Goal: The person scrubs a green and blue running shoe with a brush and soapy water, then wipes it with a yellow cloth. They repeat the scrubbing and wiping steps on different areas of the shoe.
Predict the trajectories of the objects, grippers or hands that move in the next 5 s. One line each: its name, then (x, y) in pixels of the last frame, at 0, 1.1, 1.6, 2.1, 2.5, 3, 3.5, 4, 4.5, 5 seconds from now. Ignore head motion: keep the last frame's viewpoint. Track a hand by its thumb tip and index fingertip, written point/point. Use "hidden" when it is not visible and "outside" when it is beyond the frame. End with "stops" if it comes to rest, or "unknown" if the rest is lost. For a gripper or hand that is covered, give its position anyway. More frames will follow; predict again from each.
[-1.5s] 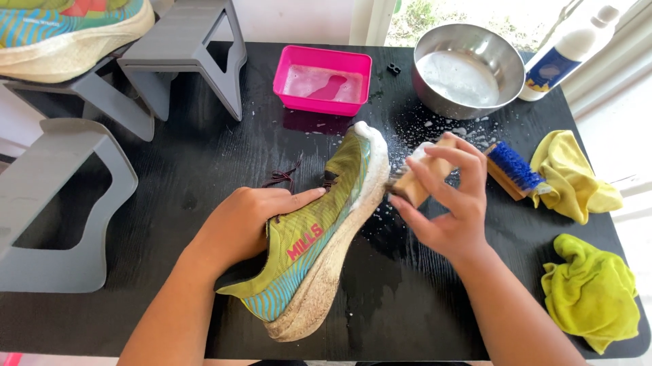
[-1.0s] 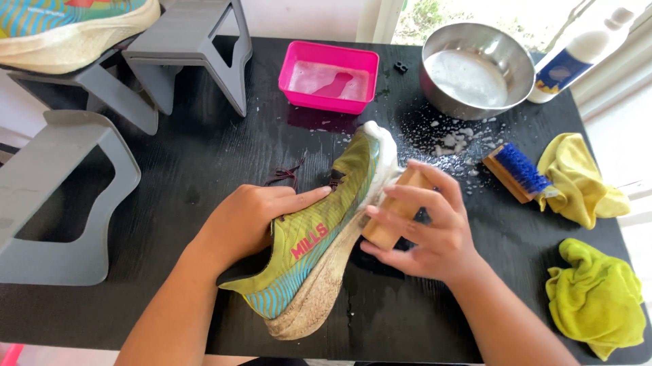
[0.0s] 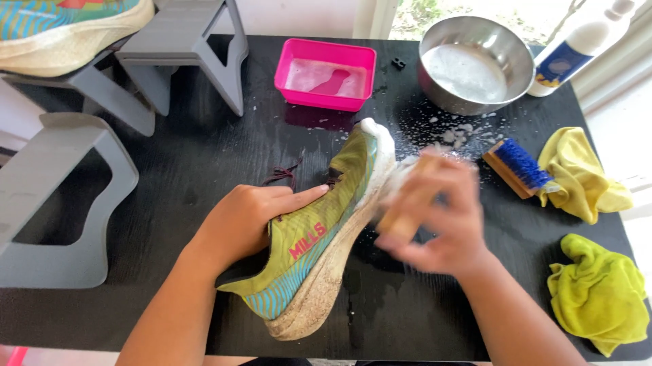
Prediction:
green and blue running shoe: (318, 237) (318, 230) (317, 227) (316, 228) (316, 227) (318, 243) (309, 251) (308, 258) (312, 257) (330, 238)
wooden brush with dark and white bristles: (411, 198) (377, 216) (382, 200) (393, 195) (382, 215) (427, 168) (432, 174) (412, 194) (418, 194) (420, 196)
left hand: (281, 223)/(326, 189) (275, 221)/(323, 185) (284, 221)/(324, 184) (284, 220)/(323, 186) (278, 219)/(323, 186) (280, 226)/(328, 201) (282, 227)/(326, 212) (284, 230)/(329, 221) (290, 237)/(321, 216) (356, 317)/(340, 220)
right hand: (376, 242)/(385, 210) (344, 273)/(355, 229) (349, 230)/(364, 204) (362, 212)/(372, 218) (351, 259)/(352, 235) (404, 194)/(412, 160) (418, 215)/(420, 173) (394, 232)/(390, 198) (395, 232)/(397, 195) (399, 231)/(399, 192)

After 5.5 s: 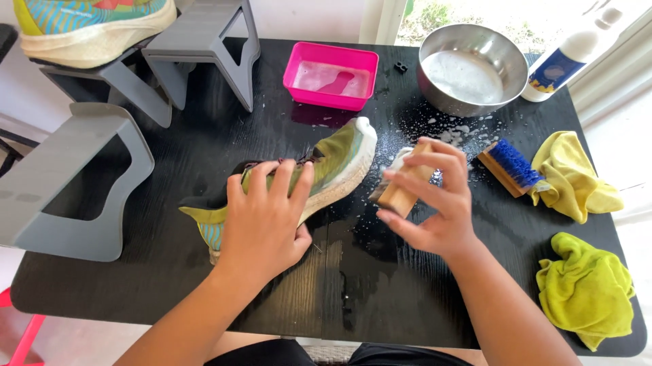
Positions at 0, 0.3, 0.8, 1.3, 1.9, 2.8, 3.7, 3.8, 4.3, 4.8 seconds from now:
green and blue running shoe: (295, 193) (304, 187) (311, 188) (310, 187) (311, 186) (305, 183) stops
wooden brush with dark and white bristles: (406, 180) (400, 176) (403, 176) (427, 147) (402, 172) (416, 154) (372, 178) (394, 154) (402, 157) (370, 175)
left hand: (295, 224)/(306, 168) (311, 209)/(323, 166) (315, 214)/(332, 175) (318, 216)/(329, 172) (318, 216)/(327, 171) (316, 209)/(320, 164) (317, 212)/(319, 161) (318, 209)/(319, 162) stops
right hand: (379, 214)/(388, 176) (367, 207)/(380, 172) (373, 210)/(386, 176) (401, 162)/(417, 134) (370, 200)/(382, 174) (383, 173)/(402, 155) (333, 200)/(349, 192) (361, 169)/(379, 150) (370, 175)/(390, 156) (334, 196)/(348, 176)

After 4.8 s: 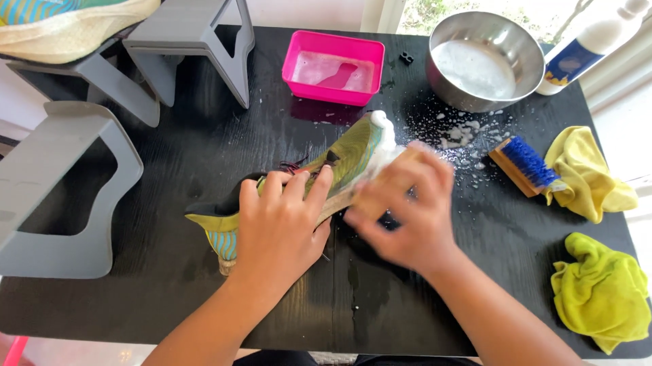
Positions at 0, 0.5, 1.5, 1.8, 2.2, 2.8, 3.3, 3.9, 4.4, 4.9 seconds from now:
green and blue running shoe: (310, 191) (310, 192) (311, 195) (313, 200) (318, 200) (332, 184) (341, 200) (324, 202) (322, 190) (311, 183)
wooden brush with dark and white bristles: (387, 186) (414, 168) (473, 143) (488, 192) (507, 213) stops
yellow cloth: (586, 174) (586, 174) (586, 174) (586, 174) (586, 174) (593, 165) (432, 137) (401, 159) (391, 157) (374, 166)
left hand: (320, 217)/(326, 169) (322, 220)/(327, 171) (322, 224)/(330, 177) (328, 219)/(336, 173) (328, 216)/(335, 172) (321, 214)/(328, 169) (341, 231)/(355, 195) (334, 223)/(341, 178) (337, 216)/(323, 178) (297, 178)/(294, 145)
right hand: (347, 209)/(363, 187) (378, 189)/(395, 165) (501, 143)/(497, 136) (479, 205)/(505, 207) (528, 216)/(568, 191) (605, 183)/(623, 172) (486, 143)/(481, 117) (414, 173)/(403, 146) (381, 191)/(368, 156) (372, 203)/(341, 169)

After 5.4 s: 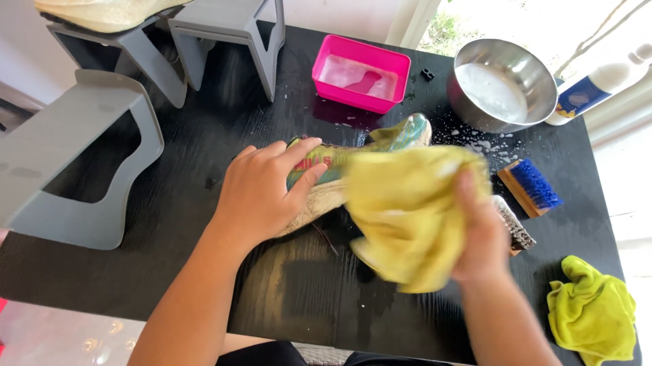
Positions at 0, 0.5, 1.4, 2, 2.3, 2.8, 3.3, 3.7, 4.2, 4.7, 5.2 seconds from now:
green and blue running shoe: (326, 176) (338, 179) (331, 183) (336, 187) (345, 192) (345, 196) (348, 194) (350, 195) (357, 197) (354, 193) (362, 193)
yellow cloth: (410, 213) (468, 206) (362, 178) (425, 170) (437, 169) (392, 190) (451, 178) (417, 187) (450, 181) (531, 209) (542, 156)
left hand: (320, 167)/(317, 141) (325, 173)/(322, 146) (322, 176)/(319, 165) (332, 184)/(326, 169) (334, 189)/(331, 170) (330, 188)/(335, 176) (336, 190)/(338, 174) (334, 188)/(339, 166) (338, 193)/(337, 178) (331, 191)/(336, 170) (333, 194)/(337, 172)
right hand: (466, 175)/(430, 166) (553, 154)/(498, 170) (363, 205)/(358, 186) (435, 192)/(431, 167) (447, 177)/(444, 156) (388, 217)/(383, 198) (458, 196)/(455, 172) (399, 229)/(402, 197) (473, 182)/(464, 154) (611, 220)/(573, 205) (610, 174)/(588, 139)

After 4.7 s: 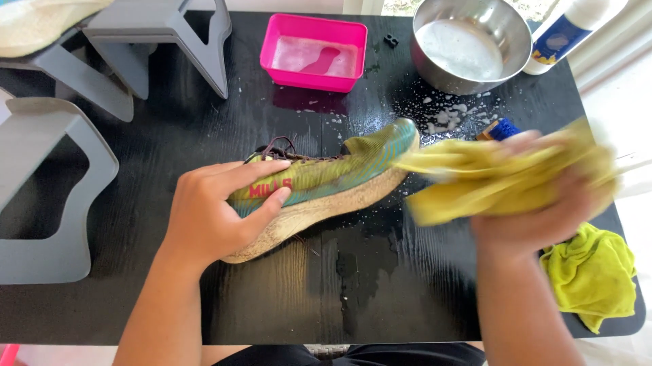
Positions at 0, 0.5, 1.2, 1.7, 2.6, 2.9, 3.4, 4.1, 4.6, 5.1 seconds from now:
green and blue running shoe: (309, 190) (318, 189) (315, 168) (316, 167) (321, 174) (322, 184) (308, 156) (315, 192) (318, 190) (323, 189)
yellow cloth: (504, 178) (513, 116) (462, 205) (434, 211) (520, 142) (415, 148) (428, 232) (417, 140) (407, 159) (379, 168)
left hand: (282, 192)/(285, 169) (286, 195)/(286, 170) (272, 189)/(261, 160) (269, 188)/(258, 162) (291, 194)/(281, 176) (300, 189)/(289, 175) (281, 170)/(267, 151) (301, 186)/(297, 168) (298, 185)/(294, 164) (303, 180)/(297, 159)
right hand: (583, 184)/(543, 170) (578, 131)/(556, 92) (468, 208)/(438, 153) (426, 224)/(415, 167) (592, 176)/(586, 104) (394, 174)/(405, 137) (478, 179)/(458, 198) (406, 157)/(423, 107) (405, 153)/(427, 150) (353, 205)/(365, 183)

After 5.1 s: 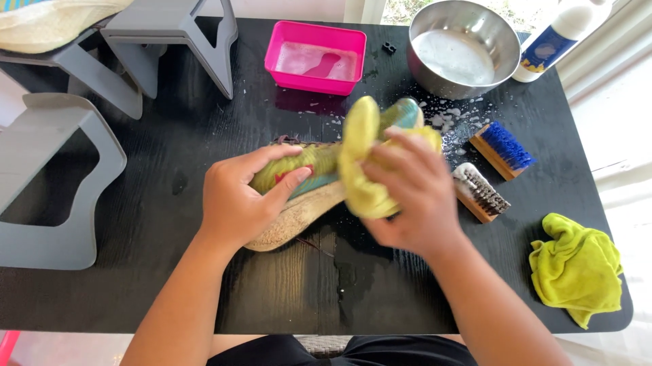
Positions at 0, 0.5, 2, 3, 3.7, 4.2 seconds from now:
green and blue running shoe: (324, 178) (327, 180) (311, 166) (285, 157) (341, 197) (323, 136)
yellow cloth: (377, 161) (473, 149) (500, 123) (589, 173) stops
lime green cloth: (577, 268) (577, 268) (577, 268) (579, 253) (550, 185) (334, 207)
left hand: (306, 170)/(300, 150) (303, 180)/(299, 161) (254, 153)/(266, 146) (234, 151)/(245, 148) (291, 178)/(300, 166) (245, 142)/(259, 144)
right hand: (352, 194)/(363, 173) (507, 154)/(519, 138) (519, 125)/(527, 102) (555, 251)/(604, 235) (570, 198)/(555, 118) (312, 231)/(323, 203)

